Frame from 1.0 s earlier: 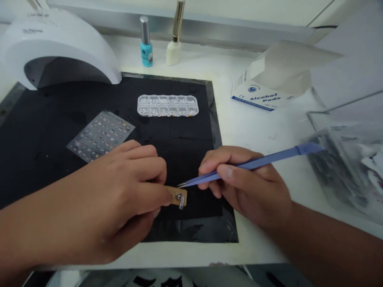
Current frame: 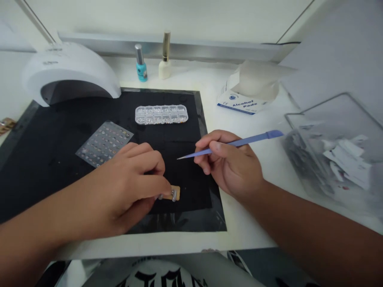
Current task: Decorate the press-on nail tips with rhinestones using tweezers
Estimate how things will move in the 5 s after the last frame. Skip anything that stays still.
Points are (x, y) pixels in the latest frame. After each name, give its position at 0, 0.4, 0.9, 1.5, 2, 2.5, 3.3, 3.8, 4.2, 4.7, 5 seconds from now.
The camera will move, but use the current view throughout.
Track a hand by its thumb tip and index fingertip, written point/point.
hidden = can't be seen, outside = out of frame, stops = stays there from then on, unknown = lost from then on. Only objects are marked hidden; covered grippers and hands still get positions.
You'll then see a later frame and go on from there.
purple tweezers: (231, 145) (234, 141) (243, 128) (293, 125) (212, 123) hidden hidden hidden hidden hidden hidden
clear nail sticker sheet: (105, 144) (105, 144) (105, 144) (118, 144) (112, 149) (89, 151) (123, 206) (128, 203) (138, 200) (142, 198) (144, 202)
left hand: (153, 185)/(170, 198) (153, 184)/(176, 197) (113, 123)/(126, 126) (122, 134)/(120, 118) (124, 130)/(122, 124) (98, 120)/(99, 107) (145, 179)/(155, 175) (147, 184)/(155, 185) (148, 187)/(154, 191) (149, 191)/(156, 201) (149, 198)/(157, 206)
right hand: (202, 143)/(198, 145) (207, 137)/(201, 142) (225, 120)/(216, 129) (254, 99)/(230, 118) (195, 118)/(185, 129) unknown

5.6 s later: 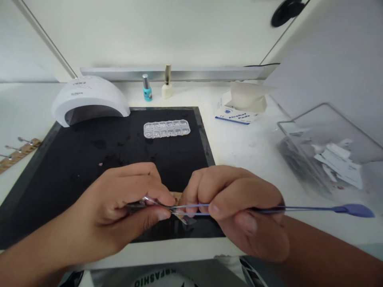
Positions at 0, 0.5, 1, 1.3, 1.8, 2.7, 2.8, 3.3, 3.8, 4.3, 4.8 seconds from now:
purple tweezers: (268, 210) (263, 207) (266, 208) (265, 208) (266, 209) (258, 203) (257, 203) (256, 202) (251, 199) stops
clear nail sticker sheet: (164, 208) (163, 209) (164, 209) (164, 209) (164, 209) (166, 211) (167, 211) (168, 214) (168, 218) stops
left hand: (167, 206)/(176, 212) (167, 209)/(176, 216) (167, 208)/(175, 214) (170, 209)/(176, 213) (167, 207)/(176, 213) (168, 212)/(174, 217) (170, 211)/(174, 215) (170, 213)/(175, 223) (174, 218)/(179, 226) (173, 219)/(181, 228) (172, 220)/(181, 229)
right hand: (236, 220)/(216, 235) (237, 224)/(221, 238) (240, 224)/(221, 238) (236, 218)/(218, 235) (236, 219)/(217, 233) (233, 215)/(223, 233) (234, 215)/(224, 233) (233, 213)/(225, 234) (235, 211)/(228, 233) (234, 215)/(228, 236) (234, 210)/(228, 234)

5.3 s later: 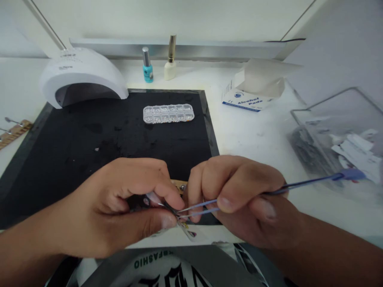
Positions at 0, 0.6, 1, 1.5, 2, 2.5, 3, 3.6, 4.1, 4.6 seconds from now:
purple tweezers: (272, 192) (278, 194) (278, 193) (276, 192) hidden (281, 196) (284, 196) (283, 196) hidden hidden
clear nail sticker sheet: (168, 210) (168, 209) (169, 209) (168, 211) (160, 222) (159, 225) (164, 218) (167, 206) (171, 205) (156, 211)
left hand: (177, 212)/(186, 217) (174, 213)/(188, 217) (175, 215)/(187, 217) (174, 213)/(186, 216) (176, 212)/(189, 214) (176, 211)/(185, 214) (174, 209)/(184, 217) (172, 204)/(182, 212) (171, 202)/(184, 204) (161, 177)/(173, 170)

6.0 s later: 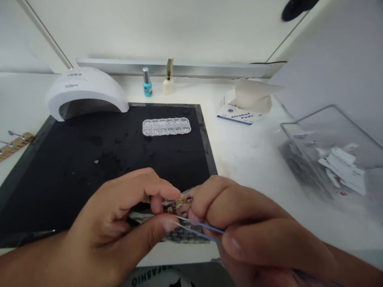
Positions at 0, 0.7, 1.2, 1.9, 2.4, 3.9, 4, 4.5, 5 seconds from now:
left hand: (173, 215)/(184, 207) (171, 212)/(179, 211) (174, 214)/(183, 211) (170, 216)/(183, 205) (168, 207)/(175, 197) (175, 216)/(179, 219) (176, 218)/(179, 220) stops

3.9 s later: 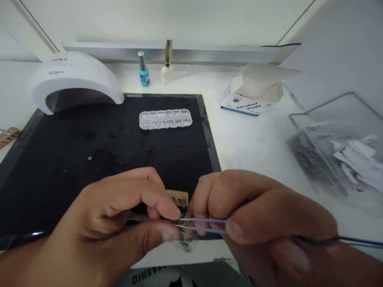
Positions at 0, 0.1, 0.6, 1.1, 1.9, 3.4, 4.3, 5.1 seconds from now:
clear nail sticker sheet: (175, 225) (175, 225) (175, 228) (174, 229) (173, 229) (175, 231) (181, 224) (187, 231)
left hand: (176, 221)/(181, 227) (177, 223)/(181, 228) (179, 226)/(181, 229) (177, 226)/(181, 229) (179, 231)/(180, 233) (172, 230)/(182, 228) (165, 212)/(179, 211) (169, 215)/(183, 195)

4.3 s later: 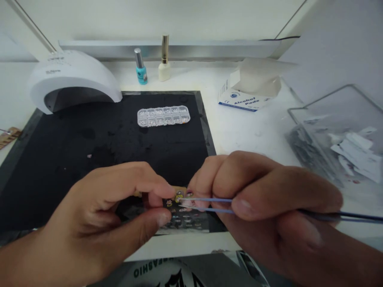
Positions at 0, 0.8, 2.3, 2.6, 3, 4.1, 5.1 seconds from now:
clear nail sticker sheet: (177, 213) (182, 220) (176, 201) (174, 199) (177, 205) (175, 203) (173, 204)
left hand: (163, 204)/(176, 203) (167, 207)/(180, 188) (157, 190)/(175, 171) (164, 190)/(176, 174) (171, 204)/(186, 182) (173, 203)/(179, 178) (166, 207)/(181, 191)

